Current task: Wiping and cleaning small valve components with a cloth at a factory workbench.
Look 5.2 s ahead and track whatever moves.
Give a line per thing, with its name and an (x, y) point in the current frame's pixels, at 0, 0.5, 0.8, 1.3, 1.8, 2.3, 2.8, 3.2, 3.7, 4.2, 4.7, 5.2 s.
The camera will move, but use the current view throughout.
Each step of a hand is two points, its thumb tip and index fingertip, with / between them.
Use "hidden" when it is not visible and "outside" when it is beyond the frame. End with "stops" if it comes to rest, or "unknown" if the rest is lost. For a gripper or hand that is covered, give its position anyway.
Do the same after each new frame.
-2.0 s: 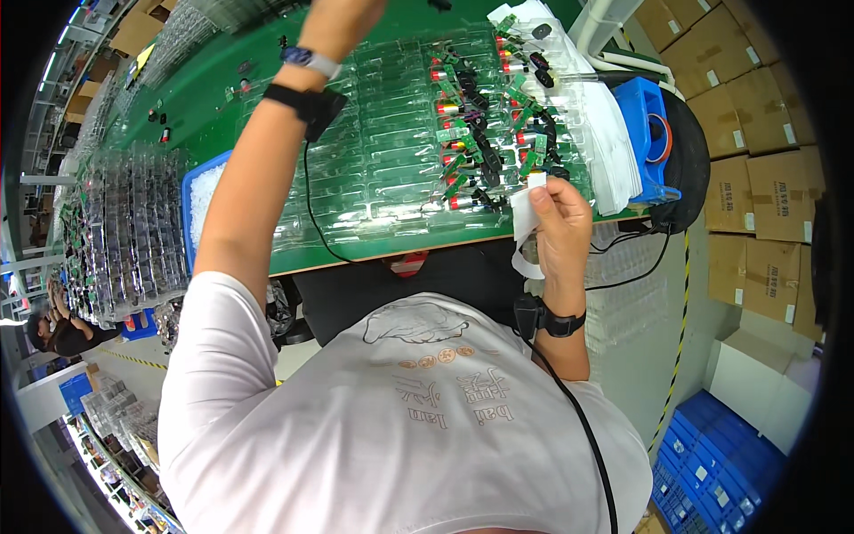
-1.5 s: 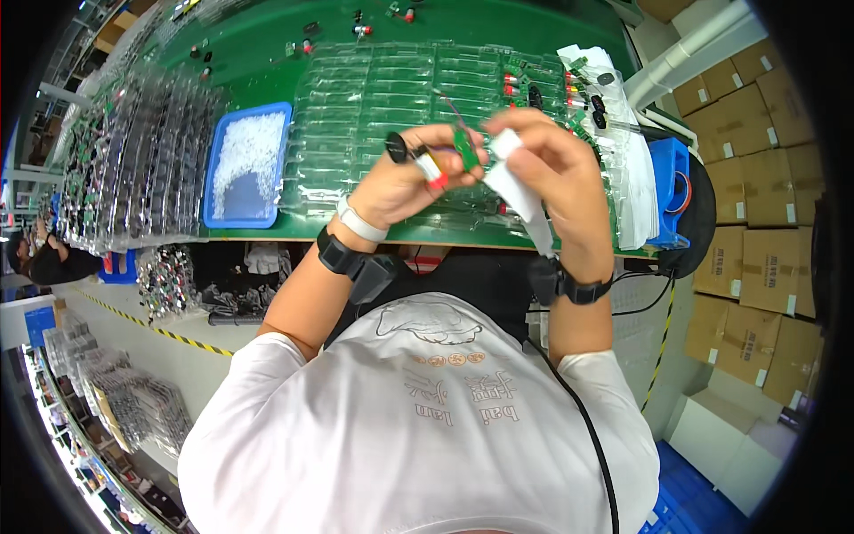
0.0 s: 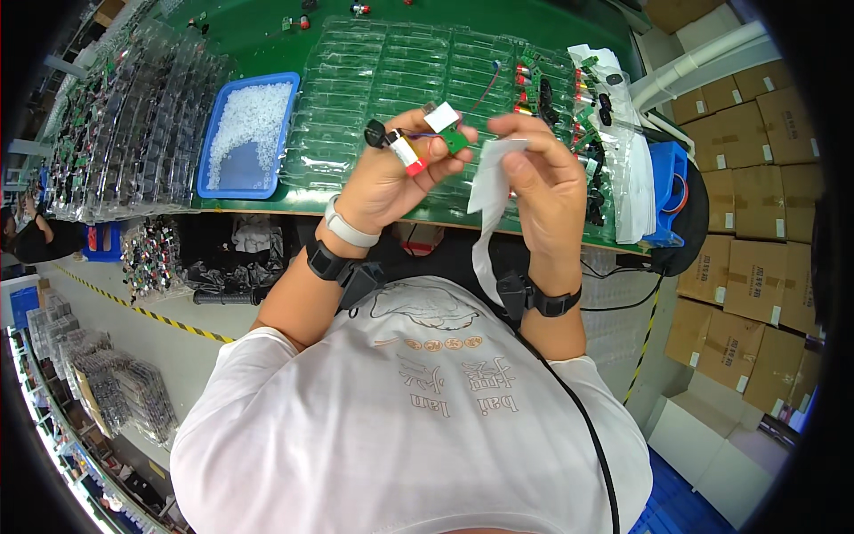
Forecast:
white folded strip of adhesive pads: (492, 184) (489, 226) (483, 212) (474, 199) (441, 211) (440, 215) (454, 221) (516, 196) (550, 207) (566, 204) (504, 192) (553, 218)
wired green circuit board with red-tipped cylinder: (419, 144) (490, 198) (480, 183) (461, 144) (423, 172) (437, 183) (437, 178) (398, 25) outside hidden hidden hidden
wired green circuit board with red-tipped cylinder: hidden hidden hidden hidden hidden hidden hidden hidden hidden (542, 39) (451, 188) (476, 147)
left hand: (441, 143)/(456, 114) (419, 195)/(443, 187) (229, 157)/(225, 149) (261, 148)/(262, 143) (396, 160)/(415, 152) (410, 157)/(421, 152) (420, 173)/(431, 159) outside (529, 35)/(529, 25) (519, 12)/(522, 6) (465, 175)/(490, 154) (436, 155)/(481, 158)
right hand: (513, 149)/(495, 144) (547, 174)/(527, 165) (519, 152)/(505, 153) (478, 164)/(469, 167) (438, 193)/(433, 190) (438, 198)/(434, 194) (451, 204)/(447, 199) (535, 184)/(531, 173) (564, 191)/(559, 192) (583, 191)/(578, 185) (517, 159)/(506, 154) (579, 151)/(576, 177)

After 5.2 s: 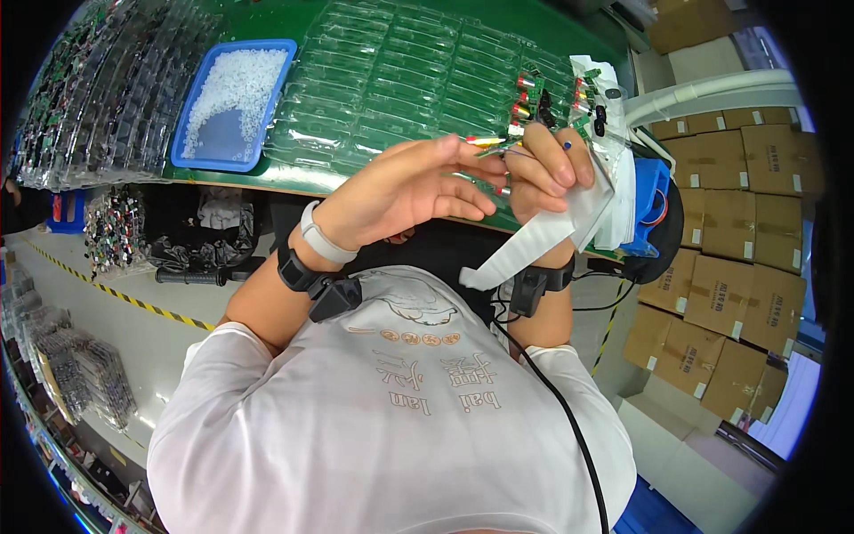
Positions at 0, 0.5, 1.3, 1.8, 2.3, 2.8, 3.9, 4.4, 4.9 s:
white folded strip of adhesive pads: (560, 224) (556, 242) (510, 192) (509, 186) (500, 185) (464, 170) (463, 178) (461, 197) (453, 198)
wired green circuit board with red-tipped cylinder: (494, 144) (481, 202) (464, 186) (464, 157) (459, 194) (440, 180) (441, 199) (457, 241) (465, 249)
left hand: (453, 146)/(493, 155) (486, 183)/(508, 173) (483, 159)/(500, 149) (492, 158)/(494, 145) (472, 146)/(483, 133) (404, 155)/(401, 133) (223, 117)/(222, 111) (315, 127)/(325, 115) (414, 158)/(426, 144)
right hand: (596, 165)/(586, 188) (594, 202)/(580, 216) (523, 169)/(520, 175) (520, 159)/(516, 165) (526, 168)/(507, 162) (485, 141)/(461, 139) (481, 146)/(466, 149) (459, 149)/(440, 166) (445, 158)/(425, 182)

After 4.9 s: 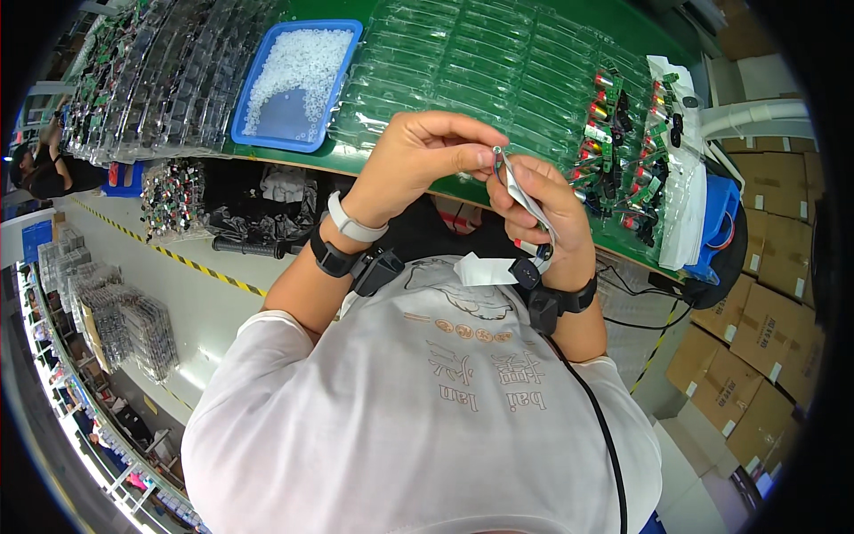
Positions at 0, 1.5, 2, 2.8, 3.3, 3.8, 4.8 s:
white folded strip of adhesive pads: (523, 200) (528, 200) (538, 208) (621, 217) (631, 223) (640, 234) (584, 190)
wired green circuit board with red-tipped cylinder: (530, 251) (535, 253) (526, 252) outside outside hidden hidden
wired green circuit board with red-tipped cylinder: hidden hidden hidden outside (601, 70) (556, 4) (534, 202)
left hand: (486, 154)/(499, 140) (493, 155)/(508, 141) (498, 153)/(504, 137) outside (604, 64)/(609, 58) outside (539, 200)/(544, 143)
right hand: (518, 156)/(495, 180) (527, 166)/(504, 180) (533, 161)/(514, 172) (637, 207)/(633, 196) (648, 205)/(639, 202) (660, 214)/(649, 212) (607, 123)/(581, 133)

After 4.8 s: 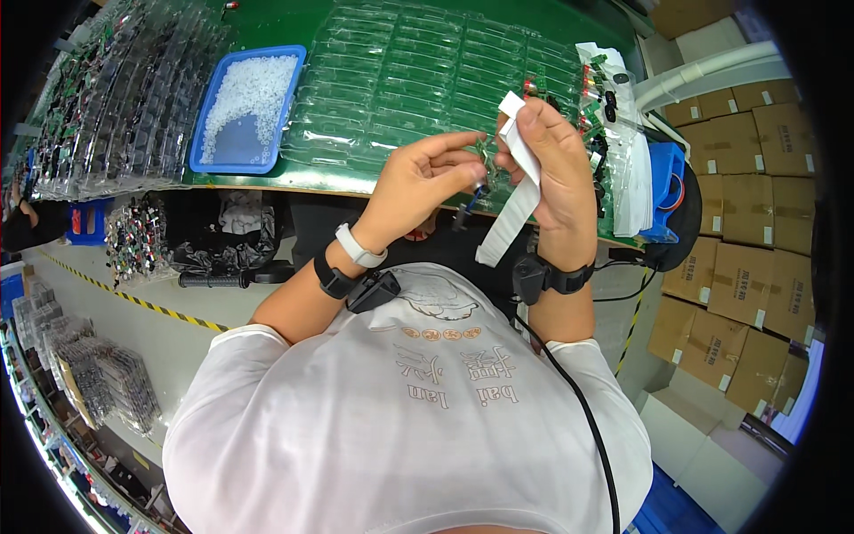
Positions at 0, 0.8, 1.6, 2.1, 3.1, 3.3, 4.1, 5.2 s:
white folded strip of adhesive pads: (520, 167) (486, 163) (483, 160) (473, 159) (496, 208) (488, 213) (446, 216) (540, 184)
wired green circuit board with red-tipped cylinder: (476, 187) (454, 135) (463, 128) (451, 117) (494, 182) (489, 186) (422, 175) (431, 7)
left hand: (482, 185)/(481, 135) (456, 132)/(470, 114) (462, 135)/(474, 115) (452, 116)/(458, 105) (237, 124)/(233, 125) (239, 123)/(234, 126) (404, 166)/(411, 153) outside
right hand: (532, 102)/(510, 116) (490, 138)/(487, 137) (485, 132)/(481, 133) (475, 138)/(474, 139) (537, 138)/(525, 147) (522, 140)/(510, 149) (440, 202)/(441, 197) (547, 172)/(545, 160)

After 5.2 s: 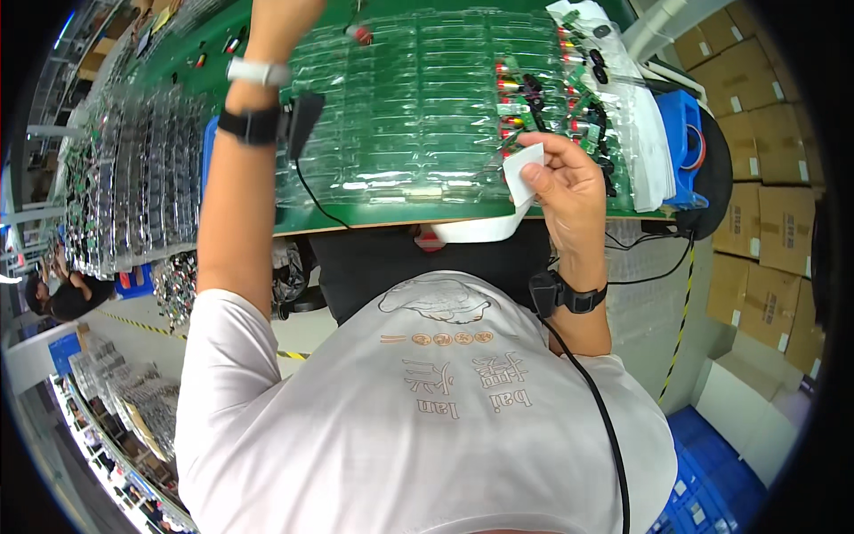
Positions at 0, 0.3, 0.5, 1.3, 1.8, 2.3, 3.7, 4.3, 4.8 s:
white folded strip of adhesive pads: (520, 182) (549, 185) (559, 187) (566, 189) (517, 168) (462, 180) (493, 174) (504, 172) (497, 170)
wired green circuit board with red-tipped cylinder: hidden hidden hidden (520, 18) (403, 94) (424, 128) (432, 142) (443, 156) (448, 164)
left hand: outside outside outside (511, 7)/(512, 5) (439, 105)/(439, 80) (449, 149)/(431, 126) (459, 148)/(458, 117) (469, 153)/(470, 123) (468, 159)/(476, 126)
right hand: (526, 168)/(523, 153) (555, 172)/(556, 157) (563, 173)/(565, 162) (570, 175)/(574, 169) (521, 151)/(522, 145) (458, 170)/(463, 163) (492, 156)/(502, 161) (510, 157)/(518, 164) (502, 155)/(508, 165)

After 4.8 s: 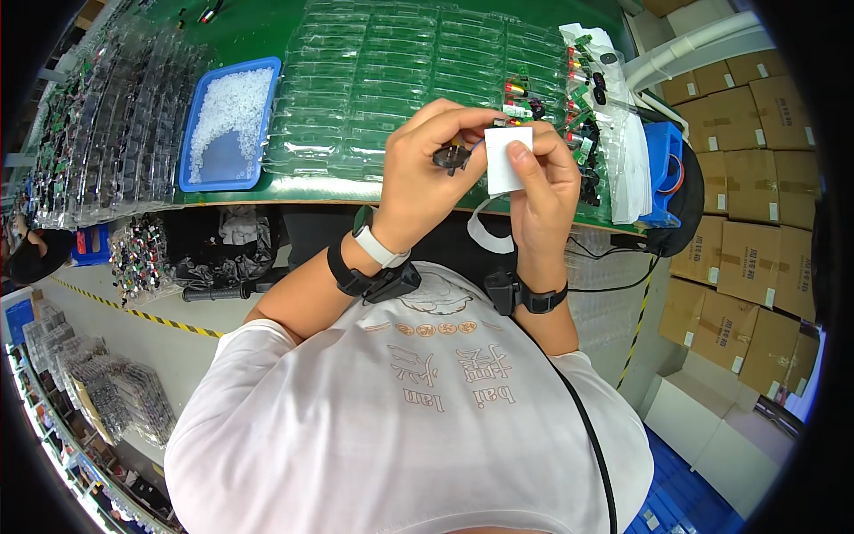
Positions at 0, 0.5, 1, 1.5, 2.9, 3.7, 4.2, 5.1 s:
white folded strip of adhesive pads: (507, 162) (513, 162) (509, 163) (503, 157) (487, 179) (445, 183) (426, 202) (443, 208)
wired green circuit board with red-tipped cylinder: (463, 148) (465, 152) (461, 152) (447, 146) (475, 181) (464, 197) (408, 161) (426, 165)
left hand: (482, 146)/(498, 117) (494, 155)/(508, 123) (496, 143)/(499, 127) (489, 130)/(492, 117) (207, 147)/(203, 150) (232, 127)/(231, 119) (392, 158)/(409, 145) (419, 159)/(425, 155)
right hand: (515, 148)/(518, 158) (522, 147)/(524, 159) (520, 145)/(519, 157) (514, 145)/(513, 154) (512, 134)/(496, 139) (449, 153)/(444, 159) (420, 187)/(419, 186) (440, 195)/(441, 193)

